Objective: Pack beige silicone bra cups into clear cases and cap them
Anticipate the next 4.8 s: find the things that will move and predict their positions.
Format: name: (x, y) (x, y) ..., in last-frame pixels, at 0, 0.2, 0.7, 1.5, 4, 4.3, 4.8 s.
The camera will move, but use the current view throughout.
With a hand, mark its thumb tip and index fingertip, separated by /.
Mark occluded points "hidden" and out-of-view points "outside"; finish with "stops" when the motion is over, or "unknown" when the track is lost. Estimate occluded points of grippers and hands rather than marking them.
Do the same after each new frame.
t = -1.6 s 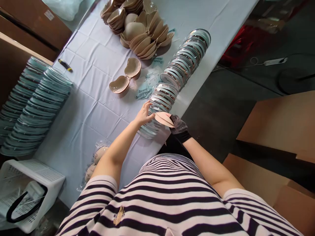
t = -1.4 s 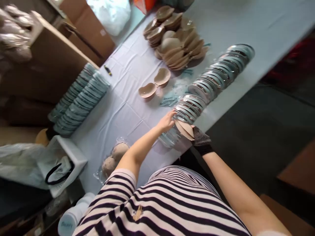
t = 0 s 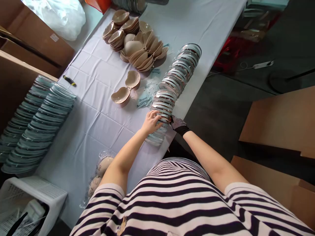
beige silicone bra cup pair: (127, 87) (127, 87) (127, 87) (127, 87) (157, 154) (147, 176) (151, 164)
left hand: (162, 123)/(161, 119) (163, 123)/(162, 121) (165, 126)/(166, 122) (165, 117)/(165, 114) (154, 148)/(157, 149) (156, 158)/(158, 159) (151, 159)/(155, 147)
right hand: (168, 121)/(168, 120) (168, 119)/(170, 121) (166, 118)/(167, 120) (166, 120)/(165, 115) (149, 135)/(151, 134) (153, 157)/(159, 151) (148, 158)/(154, 152)

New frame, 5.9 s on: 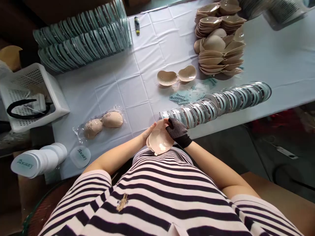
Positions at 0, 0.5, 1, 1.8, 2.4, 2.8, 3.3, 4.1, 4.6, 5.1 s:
beige silicone bra cup pair: (160, 138) (162, 130) (167, 123) (158, 126) (170, 132) (177, 126) (173, 137) (190, 136) (179, 135) (179, 126)
small white sachet with teal logo: hidden hidden (179, 92) (160, 121) (171, 127) (179, 127) (173, 136) (187, 138) hidden hidden
left hand: (159, 121)/(168, 125) (160, 118)/(164, 122) (152, 111)/(166, 113) (149, 115)/(156, 110) (171, 129)/(168, 122) (174, 116)/(173, 114) (172, 123)/(170, 121) (178, 126)/(177, 122) (174, 125)/(175, 124) (175, 130)/(185, 113)
right hand: (166, 124)/(164, 120) (173, 104)/(170, 96) (182, 91)/(184, 87) (164, 127)/(165, 130) (177, 135)/(175, 125) (183, 133)/(186, 121) (181, 140)/(178, 135) (192, 142)/(197, 136) (179, 143)/(183, 135) (180, 129)/(183, 125)

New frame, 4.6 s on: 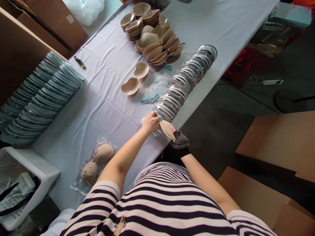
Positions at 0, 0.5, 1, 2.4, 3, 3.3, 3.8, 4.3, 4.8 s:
beige silicone bra cup pair: (168, 130) (163, 122) (165, 121) hidden hidden hidden hidden hidden hidden
beige silicone bra cup pair: (136, 79) (136, 79) (136, 79) (136, 79) (136, 79) (136, 79) (138, 80) (141, 82) (149, 90)
left hand: (159, 124)/(158, 123) (162, 127)/(159, 108) (162, 128)/(160, 110) (163, 125)/(162, 118) (162, 119)/(162, 119) (163, 119)/(165, 117) (145, 104)/(145, 102) (142, 90)/(134, 83) (147, 89)/(148, 89)
right hand: (173, 137)/(172, 127) (165, 125)/(167, 119) (166, 122)/(166, 121) (164, 124)/(166, 125) (165, 123)/(165, 127) (164, 123)/(165, 121) (144, 80)/(142, 75) (144, 83)/(141, 81) (145, 88)/(144, 88)

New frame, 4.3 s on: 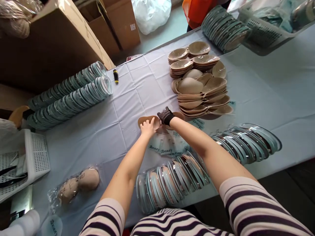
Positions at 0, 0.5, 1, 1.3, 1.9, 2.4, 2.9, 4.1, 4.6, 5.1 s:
beige silicone bra cup pair: (160, 121) (158, 155) outside outside outside outside outside outside outside (117, 235)
left hand: (156, 130)/(153, 118) (156, 152)/(158, 150) (137, 227)/(140, 225) (125, 235)/(127, 233) outside/(120, 235) outside outside outside (113, 214)/(124, 220) (116, 210)/(129, 209)
right hand: (162, 124)/(161, 118) (155, 146)/(155, 143) (148, 212)/(148, 213) (134, 219)/(135, 218) (124, 232)/(123, 230) outside outside unknown

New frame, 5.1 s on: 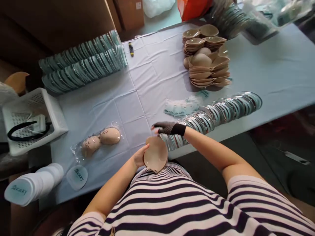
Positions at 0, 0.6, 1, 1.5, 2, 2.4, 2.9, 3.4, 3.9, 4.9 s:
beige silicone bra cup pair: (156, 154) (156, 146) (146, 159) (140, 153) (149, 150) (154, 161) (157, 146) (179, 151) (168, 152) (169, 147)
small white sachet with teal logo: hidden (170, 111) (170, 113) (137, 141) (150, 167) (154, 166) (158, 154) (175, 154) hidden hidden
left hand: (149, 144)/(157, 147) (144, 134)/(154, 138) (135, 145)/(145, 148) (128, 139)/(142, 139) (141, 140)/(156, 145) (153, 160)/(159, 153) (153, 145)/(152, 142) (163, 144)/(163, 142) (165, 148)/(164, 143) (164, 151)/(171, 139)
right hand: (158, 121)/(154, 118) (171, 107)/(171, 104) (171, 106)/(172, 106) (143, 149)/(140, 146) (149, 158)/(151, 157) (155, 151)/(156, 139) (157, 157)/(160, 147) (184, 159)/(185, 153) (170, 163)/(175, 153) (171, 156)/(173, 154)

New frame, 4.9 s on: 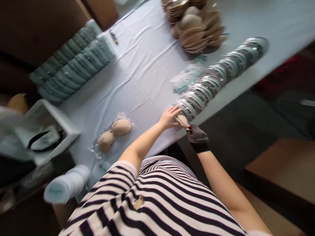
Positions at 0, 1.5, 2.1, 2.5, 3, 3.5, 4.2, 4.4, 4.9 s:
stack of clear plastic cases: (194, 100) (195, 102) (195, 108) (195, 109) (200, 107) (197, 111) (197, 109) (194, 111) (195, 112)
left hand: (179, 124)/(183, 111) (179, 127)/(185, 109) (188, 112)/(184, 108) (187, 83)/(186, 87) (189, 85)/(185, 92) (190, 85)/(187, 89) (185, 88)/(184, 90) (189, 88)/(186, 90) (191, 89)/(188, 91)
right hand: (187, 127)/(188, 126) (208, 91)/(216, 82) (184, 85)/(183, 83) (195, 97)/(191, 96) (195, 91)/(194, 96) (185, 90)/(185, 91) (197, 106)/(200, 107) unknown

